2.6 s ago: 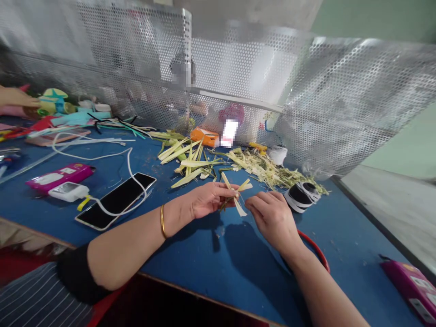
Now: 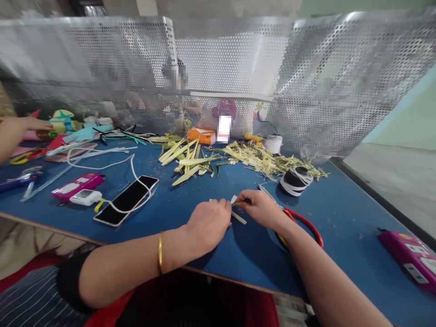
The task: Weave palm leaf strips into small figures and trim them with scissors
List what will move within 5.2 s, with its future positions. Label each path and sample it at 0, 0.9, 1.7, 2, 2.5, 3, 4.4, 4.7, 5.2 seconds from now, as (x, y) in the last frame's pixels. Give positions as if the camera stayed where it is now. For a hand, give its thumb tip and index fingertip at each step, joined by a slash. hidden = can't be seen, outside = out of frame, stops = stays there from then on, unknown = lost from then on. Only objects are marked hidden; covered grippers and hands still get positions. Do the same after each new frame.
small woven palm leaf figure: (233, 210) (225, 212) (222, 209) (224, 212) (224, 214) (225, 213) (226, 209) stops
left hand: (226, 219)/(228, 211) (220, 213)/(219, 213) (227, 199)/(225, 202) (232, 198)/(227, 203) (229, 212)/(231, 209) (234, 205)/(228, 206) (231, 204)/(227, 201) (228, 205)/(228, 203) (225, 197)/(228, 200)
right hand: (239, 203)/(238, 208) (233, 207)/(232, 213) (231, 207)/(229, 213) (232, 202)/(233, 209) (227, 198)/(228, 205) (233, 204)/(230, 203) (233, 197)/(232, 200) (235, 200)/(228, 197) (233, 201)/(228, 200)

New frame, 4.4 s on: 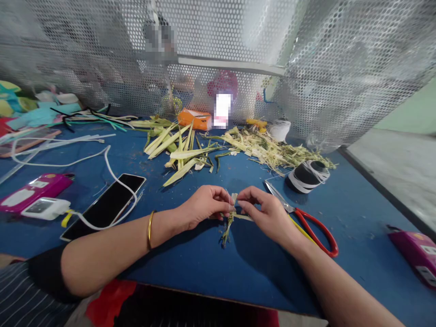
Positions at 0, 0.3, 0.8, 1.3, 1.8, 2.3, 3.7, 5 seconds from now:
left hand: (237, 210)/(232, 206) (233, 209)/(232, 208) (228, 201)/(232, 203) (232, 202)/(235, 205) (227, 195)/(232, 199) (214, 193)/(222, 195) (229, 198)/(229, 207) (232, 211)/(232, 212)
right hand: (240, 202)/(237, 205) (240, 203)/(232, 200) (238, 205)/(232, 203) (236, 205)/(236, 209) (240, 205)/(241, 211) (254, 213)/(246, 220) (237, 206)/(239, 212) (232, 200)/(232, 204)

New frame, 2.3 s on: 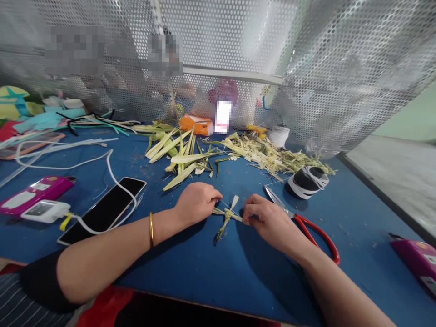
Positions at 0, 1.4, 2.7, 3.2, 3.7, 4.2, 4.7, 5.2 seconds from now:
small woven palm leaf figure: (228, 214) (226, 220) (232, 225) (232, 222) (229, 214) (229, 211) (227, 217) (225, 214)
left hand: (214, 198)/(222, 200) (229, 203)/(229, 212) (232, 217)/(232, 217) (233, 211)/(231, 211) (234, 205)/(227, 205) (231, 210)/(228, 209) (222, 209)/(228, 212) (227, 202)/(224, 207)
right hand: (254, 219)/(246, 226) (237, 211)/(239, 218) (232, 206)/(232, 209) (237, 207)/(231, 206) (236, 208)/(233, 216) (239, 202)/(231, 197) (238, 209)/(226, 203) (236, 209)/(223, 202)

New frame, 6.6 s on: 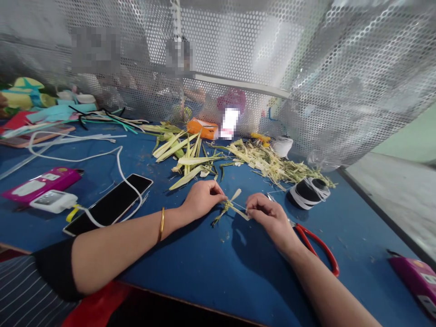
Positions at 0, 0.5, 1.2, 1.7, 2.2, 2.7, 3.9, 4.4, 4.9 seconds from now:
small woven palm leaf figure: (228, 205) (232, 216) (230, 224) (235, 220) (239, 210) (232, 205) (219, 186) (215, 180) (212, 177)
scissors with red and yellow handles: (298, 229) (298, 229) (298, 229) hidden hidden hidden (277, 221) (249, 207) (247, 214)
left hand: (226, 198)/(223, 198) (239, 207)/(229, 205) (237, 207)/(232, 206) (238, 182)/(232, 187) (248, 213)/(249, 213) (244, 204)/(235, 210) (225, 184)/(222, 190) (218, 179)/(213, 182) (214, 174)/(210, 179)
right hand: (249, 211)/(250, 216) (243, 208)/(244, 217) (234, 216)/(233, 211) (240, 209)/(242, 216) (249, 201)/(249, 207) (254, 198)/(254, 200) (273, 240)/(267, 211) (245, 210)/(240, 201) (238, 216)/(245, 222)

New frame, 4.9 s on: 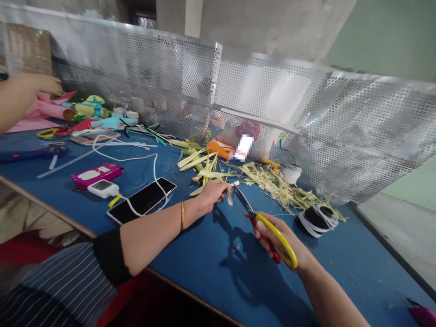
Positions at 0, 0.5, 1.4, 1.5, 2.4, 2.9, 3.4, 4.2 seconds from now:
right hand: (253, 222)/(257, 233) (253, 221)/(251, 227) (248, 221)/(245, 220) (249, 220)/(246, 220) (248, 218)/(253, 229) (244, 222)/(249, 229) (249, 217)/(247, 221) (250, 217)/(247, 222)

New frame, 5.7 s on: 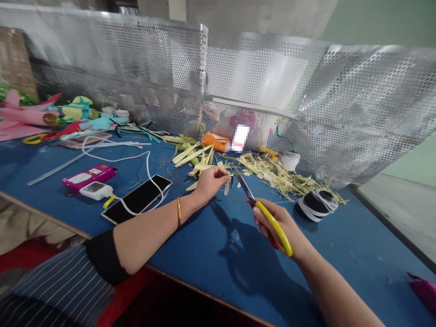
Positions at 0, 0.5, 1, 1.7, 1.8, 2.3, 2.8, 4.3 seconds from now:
right hand: (250, 208)/(246, 207) (246, 212)/(247, 214) (247, 214)/(247, 213) (247, 210)/(248, 199) (249, 209)/(248, 201) (253, 205)/(242, 213) (254, 204)/(242, 210) (262, 201)/(243, 210)

